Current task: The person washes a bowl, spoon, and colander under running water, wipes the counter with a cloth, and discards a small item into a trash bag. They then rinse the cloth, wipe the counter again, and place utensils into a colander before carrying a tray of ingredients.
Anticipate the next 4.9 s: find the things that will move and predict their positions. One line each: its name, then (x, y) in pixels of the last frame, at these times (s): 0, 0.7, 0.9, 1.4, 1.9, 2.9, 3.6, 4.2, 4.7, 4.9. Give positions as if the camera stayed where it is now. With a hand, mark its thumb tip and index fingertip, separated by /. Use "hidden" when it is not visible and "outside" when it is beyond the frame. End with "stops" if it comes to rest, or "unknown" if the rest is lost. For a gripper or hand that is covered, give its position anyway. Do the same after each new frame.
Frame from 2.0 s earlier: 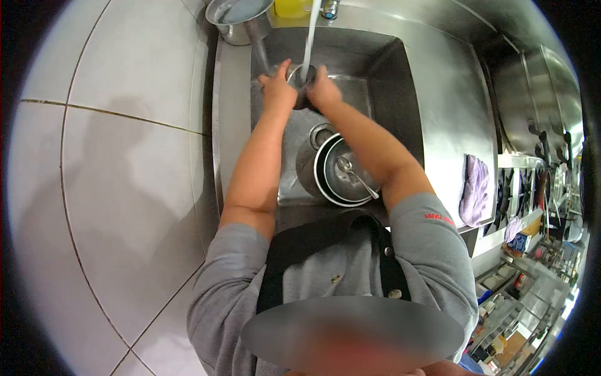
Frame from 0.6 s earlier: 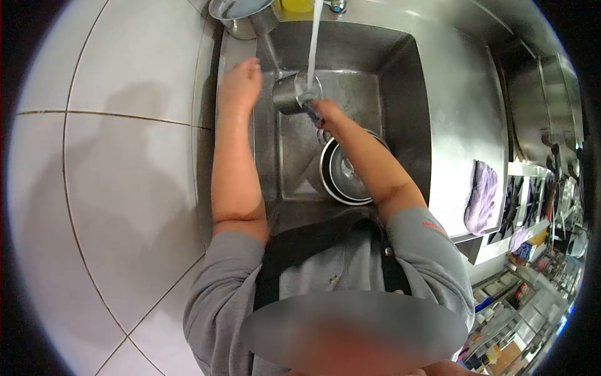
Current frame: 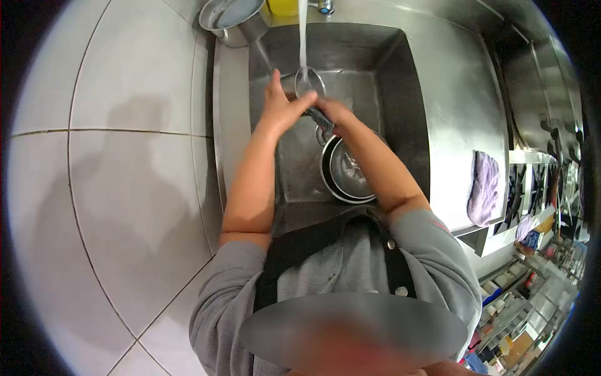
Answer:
small stainless steel pot: (306, 86) (338, 124) (327, 107) (325, 131) (324, 101) (256, 63) (246, 76) stops
dark scouring pad: (320, 118) (330, 109) (332, 104) (320, 108) (328, 97) (253, 72) (243, 103) (254, 113) (247, 108) (254, 104)
left hand: (306, 87)/(275, 71) (323, 126)/(320, 100) (311, 115)/(307, 90) (320, 121)/(313, 97) (311, 112)/(303, 84) (242, 56)/(227, 44) (234, 66)/(240, 51) (240, 71)/(245, 55) (241, 72)/(241, 58) (246, 67)/(243, 55)
right hand: (309, 104)/(306, 111) (335, 110)/(335, 98) (329, 113)/(337, 115) (327, 115)/(327, 105) (325, 106)/(338, 97) (261, 97)/(248, 94) (254, 114)/(236, 104) (265, 123)/(241, 109) (257, 113)/(234, 105) (272, 118)/(246, 102)

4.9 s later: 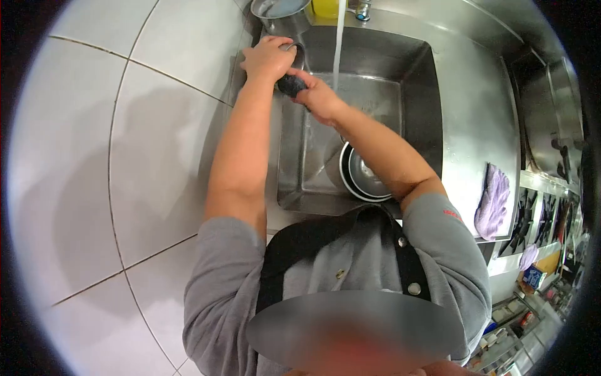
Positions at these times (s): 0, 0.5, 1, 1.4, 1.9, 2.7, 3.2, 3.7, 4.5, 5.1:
small stainless steel pot: (290, 61) (288, 58) (291, 71) (298, 67) (298, 66) (357, 73) (344, 90) (354, 111) (354, 110) (342, 88)
dark scouring pad: (290, 85) (282, 78) (281, 97) (288, 94) (287, 91) (334, 90) (364, 92) hidden hidden (341, 78)
left hand: (289, 51)/(288, 42) (294, 46)/(290, 35) (283, 59)/(287, 47) (292, 59)/(296, 48) (293, 54)/(296, 45) (343, 66)/(343, 57) (333, 90)/(330, 77) (344, 113)/(338, 93) (347, 109)/(341, 90) (336, 96)/(327, 71)
right hand: (304, 100)/(284, 82) (294, 82)/(280, 75) (287, 106)/(273, 90) (296, 101)/(277, 88) (292, 98)/(279, 86) (354, 94)/(350, 88) (360, 95)/(360, 85) (345, 94)/(343, 89) (341, 94)/(343, 88) (340, 69)/(339, 66)

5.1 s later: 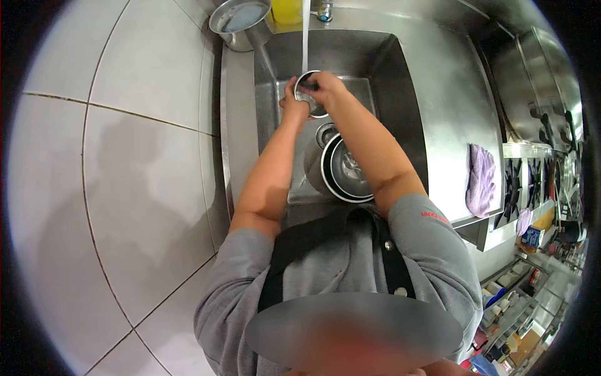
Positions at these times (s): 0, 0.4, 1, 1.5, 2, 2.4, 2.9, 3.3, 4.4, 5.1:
small stainless steel pot: (313, 95) (322, 91) (312, 96) (297, 78) (329, 94) (311, 87) (310, 91) (323, 91) (307, 69) (294, 161)
dark scouring pad: (311, 85) (309, 94) (308, 91) (316, 88) (325, 85) (332, 82) (332, 73) (332, 67) (240, 15) (240, 15)
purple cloth: (481, 180) (481, 180) (481, 180) (481, 180) (481, 180) (481, 180) (481, 180) (481, 180) (481, 180) (445, 116)
left hand: (308, 105)/(295, 79) (318, 98)/(299, 82) (308, 94)/(287, 87) (297, 84)/(277, 71) (304, 95)/(313, 94) (292, 89)/(299, 86) (299, 80)/(297, 82) (300, 77)/(301, 82) (318, 83)/(312, 79) (273, 156)/(278, 155)
right hand: (308, 75)/(307, 73) (310, 93)/(305, 91) (307, 82)/(307, 80) (299, 58)/(301, 66) (349, 88)/(352, 92) (322, 98)/(326, 87) (313, 71)/(309, 84) (319, 71)/(326, 67) (320, 151)/(311, 142) (435, 116)/(458, 105)

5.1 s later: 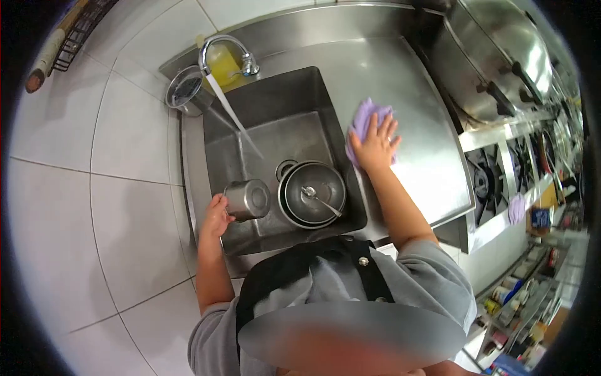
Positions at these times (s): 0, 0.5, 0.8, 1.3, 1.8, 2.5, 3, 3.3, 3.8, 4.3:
small stainless steel pot: (247, 199) (226, 209) (221, 205) (228, 191) (260, 182) (386, 139) (394, 150) stops
purple cloth: (370, 130) (302, 57) (271, 70) (437, 134) (428, 185) (428, 179) (427, 173) (428, 172) stops
metal spoon: (320, 200) (320, 200) (320, 200) (320, 200) (320, 200) (320, 200) (320, 200) (321, 202) (254, 137) (266, 155)
left hand: (222, 198)/(227, 197) (203, 209)/(214, 200) (199, 206)/(209, 197) (202, 200)/(209, 191) (233, 184)/(240, 183) (390, 174)/(389, 166) (324, 190)/(322, 189) (325, 195)/(323, 193) (259, 135)/(250, 127) (254, 134)/(259, 137)
right hand: (356, 133)/(381, 114) (285, 59)/(305, 43) (269, 78)/(264, 66) (431, 138)/(446, 128) (417, 186)/(435, 173) (418, 184)/(435, 170) (417, 180)/(433, 166) (416, 179)/(432, 165) (423, 176)/(437, 163) (424, 176)/(437, 163)

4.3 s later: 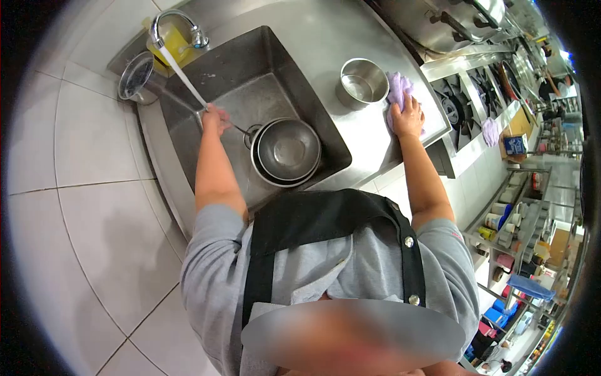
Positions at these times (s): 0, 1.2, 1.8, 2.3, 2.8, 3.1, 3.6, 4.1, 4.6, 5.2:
small stainless steel pot: (362, 84) (362, 84) (350, 72) (350, 108) (255, 109) (243, 143) (281, 135) (445, 163) (486, 227) (507, 222)
purple cloth: (401, 97) (405, 97) (376, 120) (368, 135) (437, 115) (415, 97) (351, 124) (396, 132) stops
metal spoon: (230, 124) (367, 82) (346, 85) (332, 130) (233, 141) (227, 168) (261, 156) (440, 177) (487, 232) (511, 224)
left hand: (214, 105)/(219, 108) (357, 70)/(354, 77) (333, 78)/(327, 73) (330, 116)/(324, 105) (236, 125)/(226, 121) (223, 156)/(216, 155) (256, 141)/(249, 136) (439, 158)/(442, 148) (482, 217)/(484, 214) (510, 218)/(507, 215)
right hand: (396, 105)/(406, 92) (395, 107)/(406, 91) (383, 131)/(387, 115) (377, 111)/(361, 98) (423, 118)/(435, 107) (400, 90)/(419, 83) (342, 146)/(344, 120) (447, 184)/(451, 167) (483, 241)/(489, 235) (507, 229)/(507, 228)

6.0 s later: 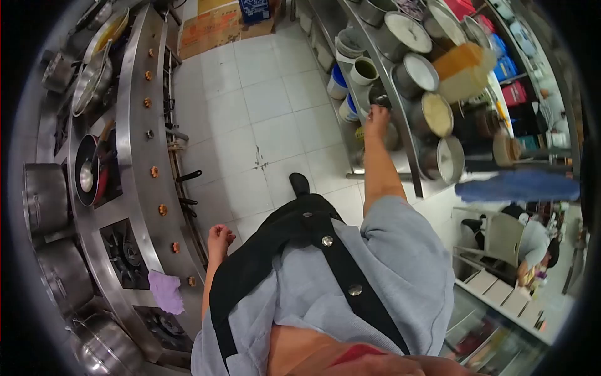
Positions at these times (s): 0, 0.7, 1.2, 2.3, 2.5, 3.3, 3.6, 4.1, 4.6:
left hand: (225, 227)/(225, 227) (241, 227)/(240, 226) (249, 254)/(247, 251) (323, 373)/(321, 372) outside outside outside outside outside
right hand: (372, 113)/(372, 106) (386, 98)/(389, 96) (352, 97)/(351, 92) outside outside outside outside outside outside

